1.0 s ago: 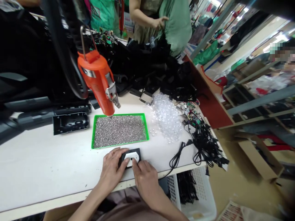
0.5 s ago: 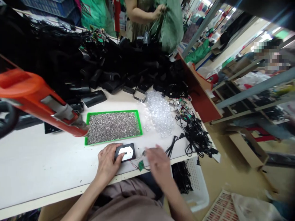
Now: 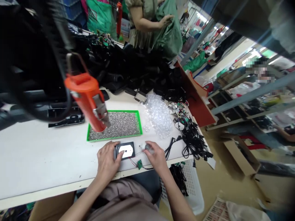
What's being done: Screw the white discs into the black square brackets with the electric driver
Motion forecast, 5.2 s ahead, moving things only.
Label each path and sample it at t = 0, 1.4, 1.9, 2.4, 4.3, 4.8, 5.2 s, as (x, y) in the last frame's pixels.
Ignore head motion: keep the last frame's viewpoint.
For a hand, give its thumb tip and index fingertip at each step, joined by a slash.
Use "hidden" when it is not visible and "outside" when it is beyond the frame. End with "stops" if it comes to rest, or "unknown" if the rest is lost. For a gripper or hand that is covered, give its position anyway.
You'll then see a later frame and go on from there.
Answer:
orange electric screwdriver: (88, 101) (88, 101) (89, 105) (157, 112) (135, 136) (133, 141) (165, 119)
white disc with wired motor, board and cord: (126, 151) (122, 151) (119, 152) (119, 152) (122, 153) (123, 152) (123, 151)
left hand: (121, 150)/(119, 143) (115, 154)/(115, 141) unknown
right hand: (142, 150)/(141, 144) (131, 150)/(123, 142) (90, 124)/(80, 117) (142, 128)/(133, 108) (116, 150)/(115, 138) (119, 151)/(114, 141) (154, 124)/(145, 110)

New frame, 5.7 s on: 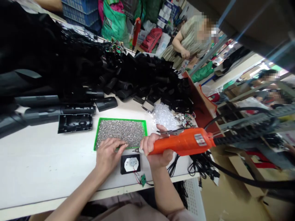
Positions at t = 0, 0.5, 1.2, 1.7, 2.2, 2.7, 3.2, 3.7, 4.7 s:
orange electric screwdriver: (180, 142) (163, 149) (187, 154) (161, 156) (154, 156) (64, 67) (64, 67) (64, 67) (158, 135)
left hand: (127, 144)/(126, 144) (119, 153)/(120, 155) (134, 166)/(134, 154) (131, 164)/(136, 157) (132, 164)/(134, 159) (130, 164)/(131, 153) (131, 164)/(132, 153) (131, 164)/(133, 153) (124, 134)/(124, 135)
right hand: (170, 149)/(159, 125) (148, 162)/(134, 135) (178, 167)/(166, 138) (146, 164)/(142, 145) (139, 165)/(133, 152) (140, 175)/(139, 176) (138, 175)/(138, 172) (133, 179)/(130, 180) (139, 161)/(139, 142)

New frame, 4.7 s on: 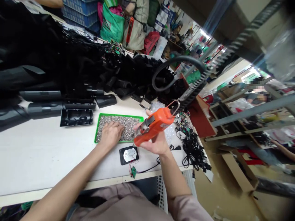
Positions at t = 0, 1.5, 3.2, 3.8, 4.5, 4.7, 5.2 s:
orange electric screwdriver: (154, 125) (179, 138) hidden (164, 158) (145, 140) (143, 140) (139, 148)
left hand: (123, 128)/(123, 130) (117, 132)/(115, 125) (127, 166)/(130, 165) (129, 165)/(126, 168) (122, 167)/(128, 163) stops
right hand: (138, 144)/(138, 129) (170, 149)/(159, 130) unknown

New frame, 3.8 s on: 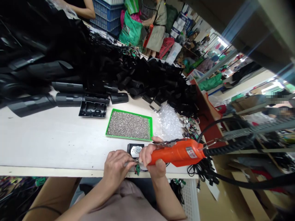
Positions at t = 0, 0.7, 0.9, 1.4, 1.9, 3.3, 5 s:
orange electric screwdriver: (175, 153) (155, 137) (152, 137) (148, 144) (151, 141) (102, 77) (102, 77)
white disc with wired motor, board and cord: (136, 152) (136, 152) (135, 153) hidden hidden (155, 157) hidden
left hand: (135, 160)/(132, 162) (128, 161)/(134, 159) (128, 161)/(134, 158) (127, 160)/(134, 157) (128, 160)/(135, 158) (155, 162)/(155, 152) unknown
right hand: (160, 160)/(154, 141) (140, 144)/(138, 132) (137, 145)/(136, 131) (128, 150)/(132, 148) (136, 149)/(130, 139) (155, 155)/(152, 151) outside

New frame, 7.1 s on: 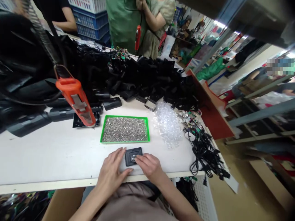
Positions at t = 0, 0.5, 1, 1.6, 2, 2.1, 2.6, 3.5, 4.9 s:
black square bracket: (134, 157) (135, 151) (136, 145) (138, 147) stops
pile of clear plastic lenses: (168, 123) (168, 123) (168, 123) (162, 115) (159, 120) (159, 120) (160, 109) (166, 113) (166, 113)
right hand: (140, 163)/(133, 160) (149, 160)/(149, 150) (187, 124)/(189, 125) (194, 129)/(191, 128) (157, 107)/(156, 105) (158, 107)/(158, 107) (169, 99)/(169, 101) (210, 119)/(207, 121) (198, 151)/(188, 149)

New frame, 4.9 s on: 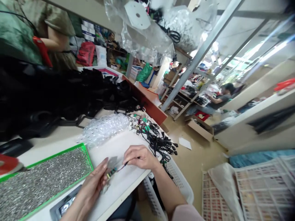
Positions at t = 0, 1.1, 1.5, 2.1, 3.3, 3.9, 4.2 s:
black square bracket: (67, 204) (67, 204) (71, 210) (71, 210) (69, 211) (70, 210) (71, 209)
white disc with wired motor, board and cord: (111, 165) outside (68, 211) (71, 209) (72, 211) (72, 209) (73, 208)
left hand: (109, 165)/(108, 160) outside outside/(56, 206) outside/(56, 207) (61, 217)/(61, 206) stops
right hand: (128, 163)/(124, 165) (85, 220)/outside (81, 211)/(73, 210) (83, 213)/(75, 212) (105, 194)/(100, 197) (107, 187)/(98, 184) (102, 181)/(98, 180)

